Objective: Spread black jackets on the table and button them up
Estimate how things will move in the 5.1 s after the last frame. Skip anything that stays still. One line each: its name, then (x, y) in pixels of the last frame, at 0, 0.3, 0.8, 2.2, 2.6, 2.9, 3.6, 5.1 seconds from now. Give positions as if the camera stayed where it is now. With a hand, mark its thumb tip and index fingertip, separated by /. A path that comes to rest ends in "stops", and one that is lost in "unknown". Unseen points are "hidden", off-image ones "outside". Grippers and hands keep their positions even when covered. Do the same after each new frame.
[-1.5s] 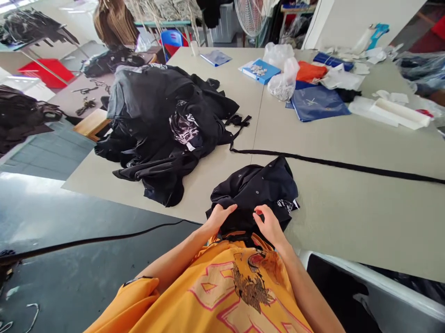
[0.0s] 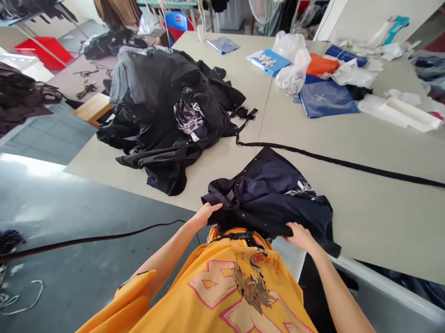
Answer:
black snap-button jacket with printed lining: (270, 199) (271, 197) (266, 197) (268, 194) (271, 194) (273, 195) (275, 196) (280, 194)
left hand: (225, 203)/(224, 205) (226, 199)/(226, 201) (222, 202)/(228, 206) (223, 205)/(227, 208) (220, 208)/(212, 215) (239, 207)/(235, 205) (240, 205)/(240, 207) (255, 208)/(249, 208)
right hand: (287, 232)/(286, 225) (249, 214)/(248, 211) (242, 216)/(248, 219) (247, 214)/(247, 220) (245, 219)/(247, 225) (245, 221)/(247, 228) (251, 223)/(251, 229) (257, 203)/(255, 210)

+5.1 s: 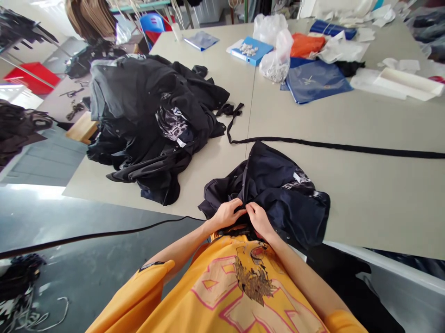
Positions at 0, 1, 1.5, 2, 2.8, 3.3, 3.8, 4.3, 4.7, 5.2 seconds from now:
black snap-button jacket with printed lining: (270, 192) (265, 193) (266, 194) (265, 194) (264, 195) (259, 177) (262, 177) (276, 190) (268, 185) (315, 128)
long black fabric strap: (344, 147) (344, 147) (344, 147) (344, 147) (347, 139) (329, 132) (344, 144) stops
left hand: (246, 210)/(240, 211) (244, 219)/(243, 222) (245, 216)/(241, 220) (242, 211)/(237, 216) (252, 135)/(257, 131) (208, 151)/(212, 146) (221, 175)/(221, 164) (226, 152)/(230, 153) (209, 137)/(209, 151) unknown
right hand: (247, 205)/(246, 212) (239, 222)/(243, 220) (238, 215)/(243, 219) (238, 209)/(243, 215) (249, 197)/(248, 200) (244, 175)/(244, 182) (266, 159)/(265, 160) (270, 211)/(270, 211) (329, 211)/(323, 207) outside

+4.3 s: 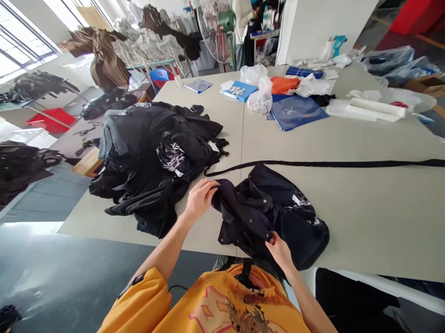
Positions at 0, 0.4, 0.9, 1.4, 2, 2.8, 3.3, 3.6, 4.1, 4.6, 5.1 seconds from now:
black snap-button jacket with printed lining: (268, 217) (255, 217) (294, 158) (259, 127) (244, 195) (245, 193) (244, 193) (244, 192) (247, 195) (254, 192) (253, 196)
left hand: (216, 187)/(220, 187) (197, 182)/(199, 190) unknown
right hand: (266, 239)/(267, 238) (320, 238)/(314, 234) (389, 135)/(403, 136) (360, 198)/(357, 189) (299, 235)/(300, 238) (315, 208)/(312, 206) (242, 218)/(238, 220) (264, 187)/(261, 187) (255, 170)/(258, 171) (323, 194)/(323, 194) (315, 218)/(316, 221)

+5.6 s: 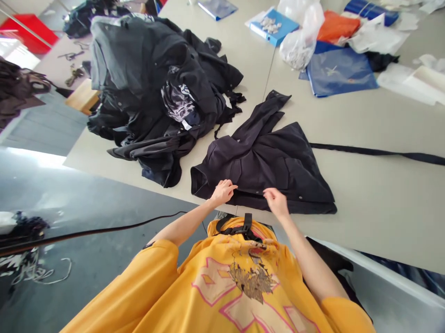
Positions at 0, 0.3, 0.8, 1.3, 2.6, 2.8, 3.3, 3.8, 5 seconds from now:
left hand: (231, 190)/(237, 188) (230, 191)/(237, 190) (229, 195)/(238, 193) (236, 195)/(237, 194) (229, 201)/(237, 196) (228, 204)/(237, 195) (232, 198)/(236, 194) (234, 195)/(236, 194) (226, 207)/(235, 200)
right hand: (268, 193)/(264, 193) (243, 207)/(239, 201) (244, 208)/(239, 201) (243, 208)/(239, 202) (241, 207)/(237, 202) (243, 202)/(239, 202) (237, 193)/(238, 204) (240, 196)/(238, 204) (234, 197)/(237, 208)

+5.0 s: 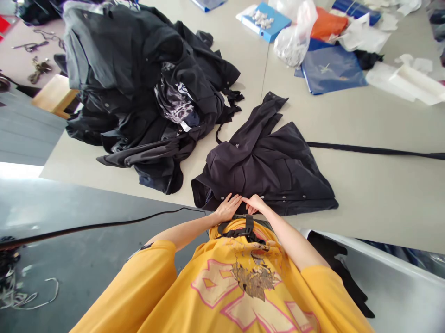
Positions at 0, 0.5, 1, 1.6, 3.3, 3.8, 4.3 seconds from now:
left hand: (235, 209)/(243, 201) (234, 201)/(242, 201) (254, 188)/(259, 189) (252, 186)/(256, 187) (257, 197)/(260, 196) (258, 195)/(260, 195) (257, 191)/(258, 195)

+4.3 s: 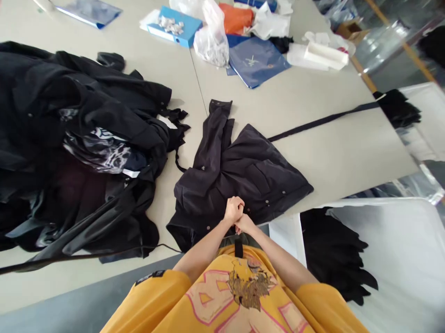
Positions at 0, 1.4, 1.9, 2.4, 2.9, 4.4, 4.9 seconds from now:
left hand: (240, 205)/(243, 208) (239, 213)/(241, 209) (246, 210)/(246, 207) (249, 214)/(250, 210) (247, 223)/(252, 210) (255, 193)/(259, 192) (250, 191)/(253, 190)
right hand: (234, 220)/(237, 224) (282, 203)/(282, 196) (261, 223)/(253, 219) (259, 224)/(250, 218) (260, 220)/(253, 218) unknown

